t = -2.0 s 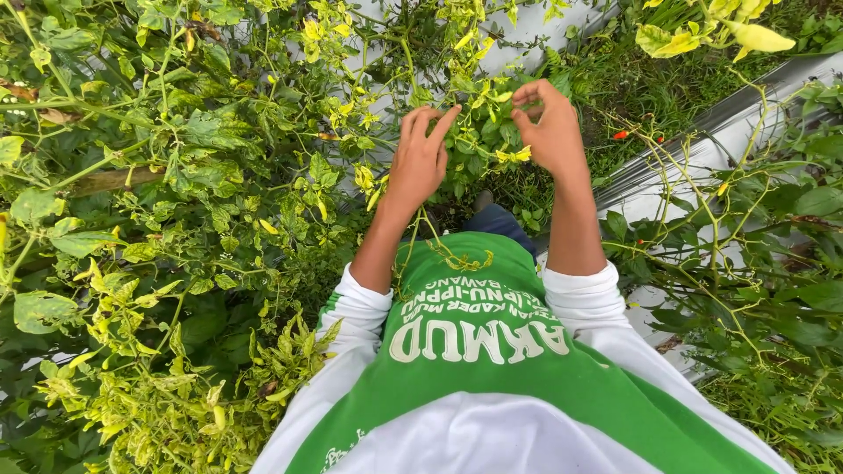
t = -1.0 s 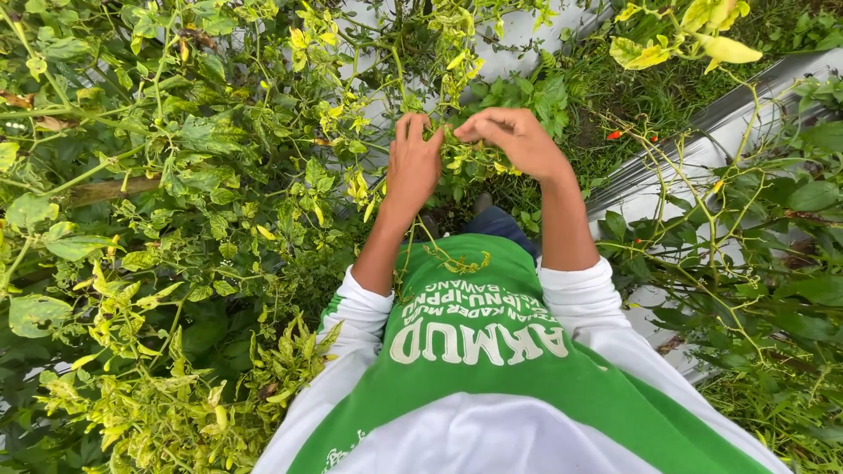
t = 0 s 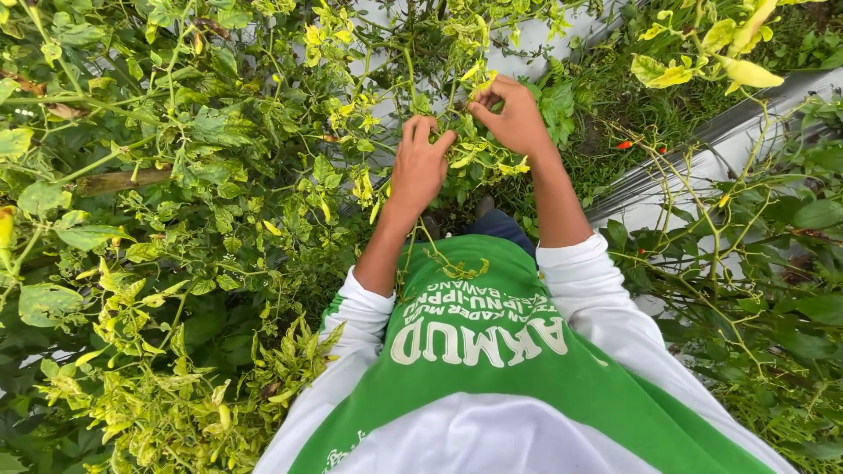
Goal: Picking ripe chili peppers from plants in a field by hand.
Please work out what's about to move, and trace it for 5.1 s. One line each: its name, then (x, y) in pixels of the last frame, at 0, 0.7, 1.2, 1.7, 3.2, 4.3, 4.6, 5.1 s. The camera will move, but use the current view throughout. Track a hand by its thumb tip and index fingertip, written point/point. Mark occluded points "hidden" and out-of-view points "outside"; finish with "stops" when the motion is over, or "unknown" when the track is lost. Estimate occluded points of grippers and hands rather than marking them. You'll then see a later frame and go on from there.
right hand: (470, 104)/(478, 111) (502, 98)/(506, 96) (479, 94)/(482, 70) (483, 87)/(478, 65) (498, 27)/(515, 38) (487, 83)/(482, 77) (496, 90)/(488, 78) (497, 91)/(499, 99)

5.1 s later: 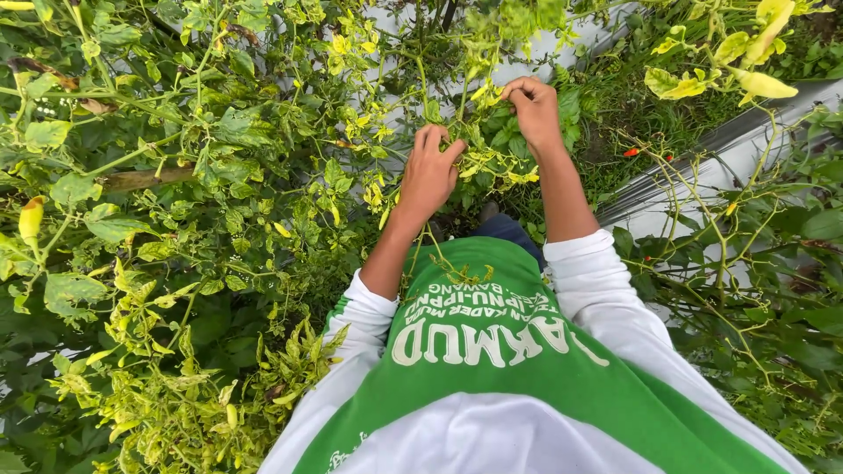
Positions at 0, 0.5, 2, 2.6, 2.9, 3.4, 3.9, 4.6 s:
right hand: (508, 95)/(509, 103) (505, 82)/(501, 78) (540, 3)/outside (534, 12)/(538, 10) (569, 9)/(574, 11) (554, 23)/(566, 17) (539, 14)/(538, 12) outside/(558, 7)

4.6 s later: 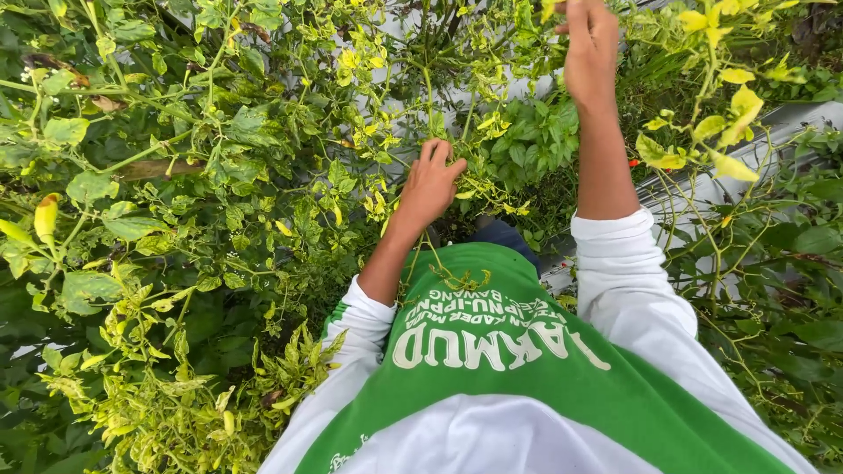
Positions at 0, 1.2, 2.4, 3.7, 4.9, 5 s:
right hand: (582, 5)/(565, 21) (478, 52)/(473, 40) (451, 63)/(460, 71) (455, 41)/(455, 47) (730, 19)/(746, 27) (700, 25)/(712, 41)

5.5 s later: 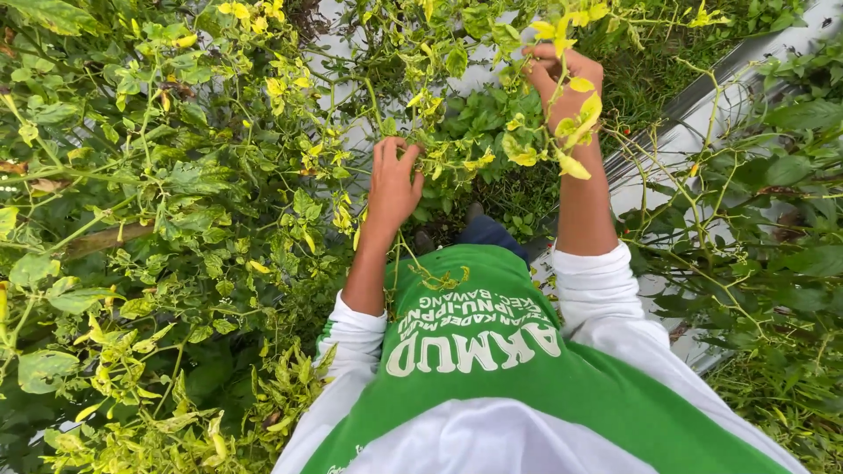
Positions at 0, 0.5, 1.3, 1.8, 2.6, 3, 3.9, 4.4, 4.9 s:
leafy chili branch: (406, 140) (373, 121) (342, 42) stops
forked chili branch with yellow leaves: (556, 33) (556, 33) (556, 33) outside outside outside outside outside outside
left hand: (421, 173)/(422, 155) (392, 149)/(384, 102) (512, 151)/(519, 145) (553, 56)/(550, 45) (559, 52)/(537, 51) (542, 67)/(545, 58) (558, 59)/(554, 34) (581, 57)/(585, 31) (601, 65)/(603, 42)
right hand: (530, 63)/(524, 55) (539, 80)/(530, 95) (555, 63)/(557, 49) (570, 62)/(567, 48) (583, 50)/(583, 39) (612, 27)/(622, 3) (576, 42)/(582, 43) (581, 57)/(583, 56) (603, 68)/(603, 66)

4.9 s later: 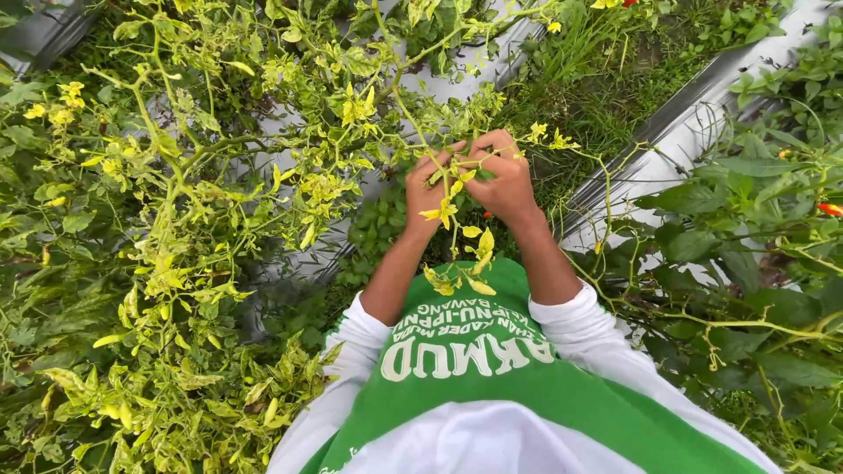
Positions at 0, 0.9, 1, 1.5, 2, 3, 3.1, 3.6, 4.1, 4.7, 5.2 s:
forked chili branch with yellow leaves: (428, 147) (439, 142) (432, 146) (436, 147) (431, 152) (428, 131) (427, 136) (440, 149) (446, 152) (452, 151) (456, 153)
left hand: (460, 163)/(459, 143) (453, 170)/(454, 146) (453, 175)/(453, 149) (458, 186)/(461, 170) (457, 200)/(462, 186) (438, 113)/(429, 68) (441, 129)/(428, 77) (445, 154)/(446, 105) (450, 156)/(453, 108) (459, 157)/(464, 114) (461, 159)/(466, 114)
right hand: (464, 164)/(462, 164) (466, 143)/(472, 144) (489, 128)/(485, 130) (478, 125)/(472, 106) (436, 168)/(432, 146) (445, 179)/(443, 164) (462, 163)/(455, 154) (486, 112)/(474, 90) (511, 111)/(498, 108) (516, 107)/(509, 108) (517, 110)/(520, 98)

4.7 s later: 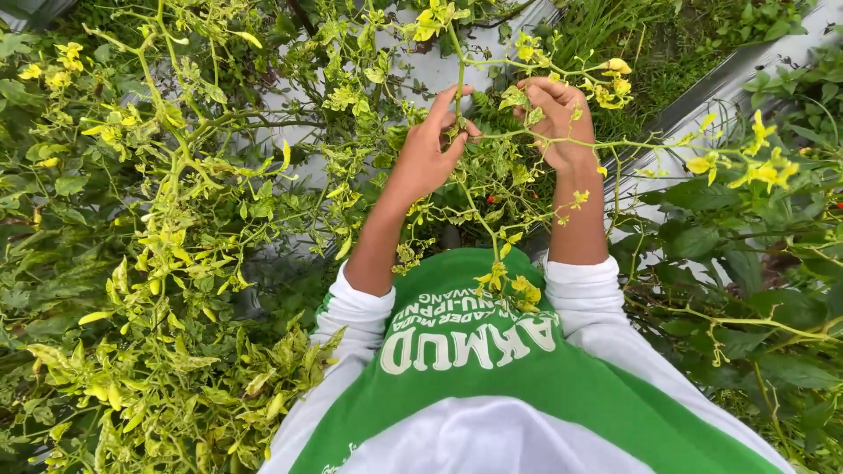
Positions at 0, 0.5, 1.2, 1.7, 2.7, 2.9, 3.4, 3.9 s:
forked chili branch with yellow leaves: (460, 132) (464, 133) (481, 124) (493, 124) (473, 141) (471, 142) stops
left hand: (466, 138)/(475, 91) (468, 140)/(477, 92) (487, 135)/(491, 81) (492, 146)/(503, 126) (473, 171)/(479, 155) (472, 172)/(477, 154) stops
right hand: (528, 88)/(521, 90) (529, 91)/(533, 80) (553, 141)/(559, 116) (600, 176)/(599, 175) (580, 126)/(591, 115) (581, 118)/(591, 113) stops

